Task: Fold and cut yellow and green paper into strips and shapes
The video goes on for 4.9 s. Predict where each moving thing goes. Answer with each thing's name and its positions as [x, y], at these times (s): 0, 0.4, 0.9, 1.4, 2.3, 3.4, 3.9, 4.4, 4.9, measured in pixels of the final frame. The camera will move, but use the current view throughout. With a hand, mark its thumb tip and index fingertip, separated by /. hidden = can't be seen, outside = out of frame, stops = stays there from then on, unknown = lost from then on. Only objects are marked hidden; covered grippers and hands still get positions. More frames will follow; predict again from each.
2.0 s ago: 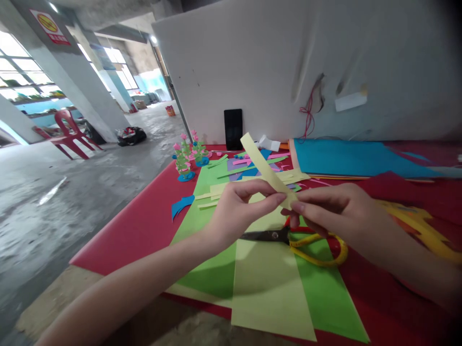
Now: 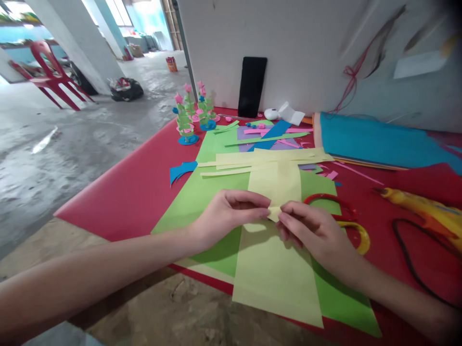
pale yellow origami paper strip: [275, 210] [292, 232] [291, 223] [278, 217] [267, 209] [273, 217] [273, 220] [278, 213] [277, 209]
left hand: [270, 215]/[270, 205] [272, 218]/[277, 213] [275, 225]/[284, 215] [275, 224]/[277, 228] [275, 221]/[276, 220] [272, 215]/[273, 209] [273, 217]/[273, 213] [271, 216]/[274, 222] [275, 220]/[274, 224]
right hand: [277, 214]/[284, 234] [279, 217]/[283, 238] [282, 218]/[283, 238] [279, 221]/[291, 244] [279, 228]/[284, 245] [276, 229]/[275, 213] [287, 227]/[280, 220] [286, 221]/[281, 215] [279, 220]/[281, 222]

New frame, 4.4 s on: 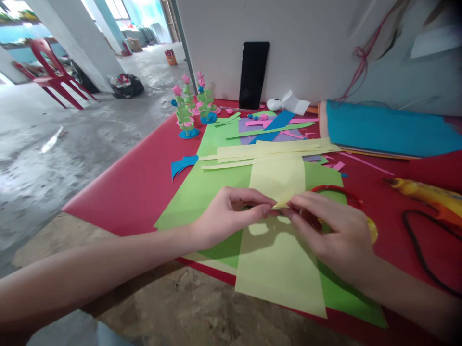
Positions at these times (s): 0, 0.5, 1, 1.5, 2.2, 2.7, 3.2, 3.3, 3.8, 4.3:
pale yellow origami paper strip: [281, 205] [280, 201] [279, 201] [277, 204] [274, 201] [281, 211] [285, 214] [282, 213] [277, 205] [279, 211]
left hand: [274, 208]/[277, 215] [277, 212]/[277, 216] [279, 214]/[275, 212] [277, 211]/[275, 211] [275, 209]/[270, 210] [274, 211]/[279, 210] [276, 212]/[280, 210] [275, 210]/[278, 209] [274, 210]/[274, 198] [278, 217]/[274, 235]
right hand: [290, 213]/[284, 207] [282, 212]/[284, 214] [283, 211]/[282, 213] [281, 212]/[280, 214] [279, 212]/[279, 215] [279, 208]/[281, 219] [282, 208]/[274, 210] [283, 204]/[276, 212] [280, 210]/[280, 211] [280, 218]/[279, 219]

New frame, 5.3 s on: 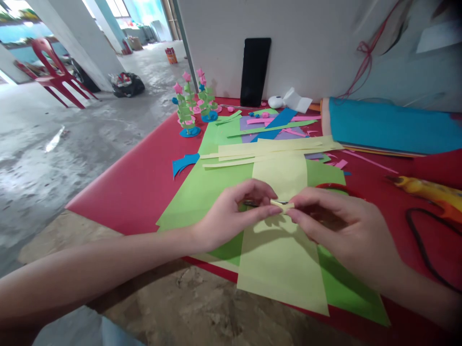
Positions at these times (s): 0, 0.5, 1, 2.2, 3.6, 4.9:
pale yellow origami paper strip: [282, 206] [284, 219] [282, 215] [280, 213] [283, 224] [285, 220]
left hand: [280, 209]/[277, 206] [280, 220]/[281, 216] [277, 219]/[289, 206] [276, 215]/[268, 217] [285, 221]/[278, 228] [281, 217]/[275, 231]
right hand: [290, 215]/[291, 216] [290, 212]/[288, 215] [282, 214]/[282, 209] [286, 212]/[289, 216] [280, 226]/[293, 248] [285, 221]/[295, 244]

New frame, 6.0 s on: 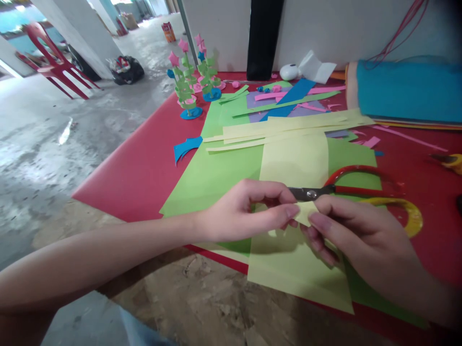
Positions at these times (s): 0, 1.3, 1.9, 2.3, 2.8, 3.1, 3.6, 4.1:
left hand: [303, 210]/[291, 225] [301, 208]/[289, 220] [302, 204]/[291, 220] [301, 200]/[291, 218] [303, 206]/[292, 218] [306, 212]/[293, 220] [304, 208]/[294, 221] [307, 214]/[291, 221]
right hand: [304, 215]/[323, 247] [297, 220]/[306, 199] [297, 218]/[306, 198] [302, 220]/[308, 198] [301, 225]/[310, 202] [301, 220]/[311, 200] [306, 226]/[313, 202] [304, 226]/[312, 203]

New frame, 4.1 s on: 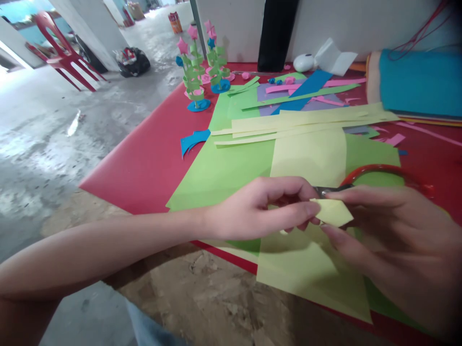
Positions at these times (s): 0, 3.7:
left hand: [330, 215]/[310, 222] [326, 221]/[312, 234]

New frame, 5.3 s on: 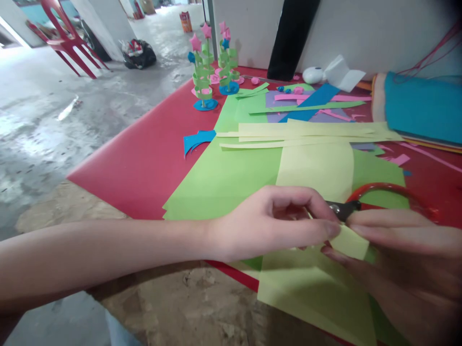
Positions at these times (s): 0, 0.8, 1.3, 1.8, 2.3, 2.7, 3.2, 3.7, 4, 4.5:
pale yellow origami paper strip: [349, 241] [355, 234] [347, 226] [344, 227] [347, 223] [342, 224] [339, 228] [346, 219] [345, 220] [341, 224]
left hand: [356, 239]/[334, 239] [354, 231]/[339, 235] [344, 221]/[330, 228] [347, 227]/[322, 238] [339, 217]/[322, 244] [340, 219]/[316, 242] [334, 221]/[304, 244] [339, 221]/[352, 230] [338, 220]/[332, 230] [338, 223]/[310, 229]
right hand: [333, 255]/[363, 236] [337, 248]/[351, 223] [340, 239]/[348, 217] [333, 238]/[339, 217] [337, 234]/[348, 213] [335, 238]/[341, 215] [331, 241]/[339, 216] [339, 234]/[342, 205] [341, 235]/[341, 206] [337, 238]/[337, 213]

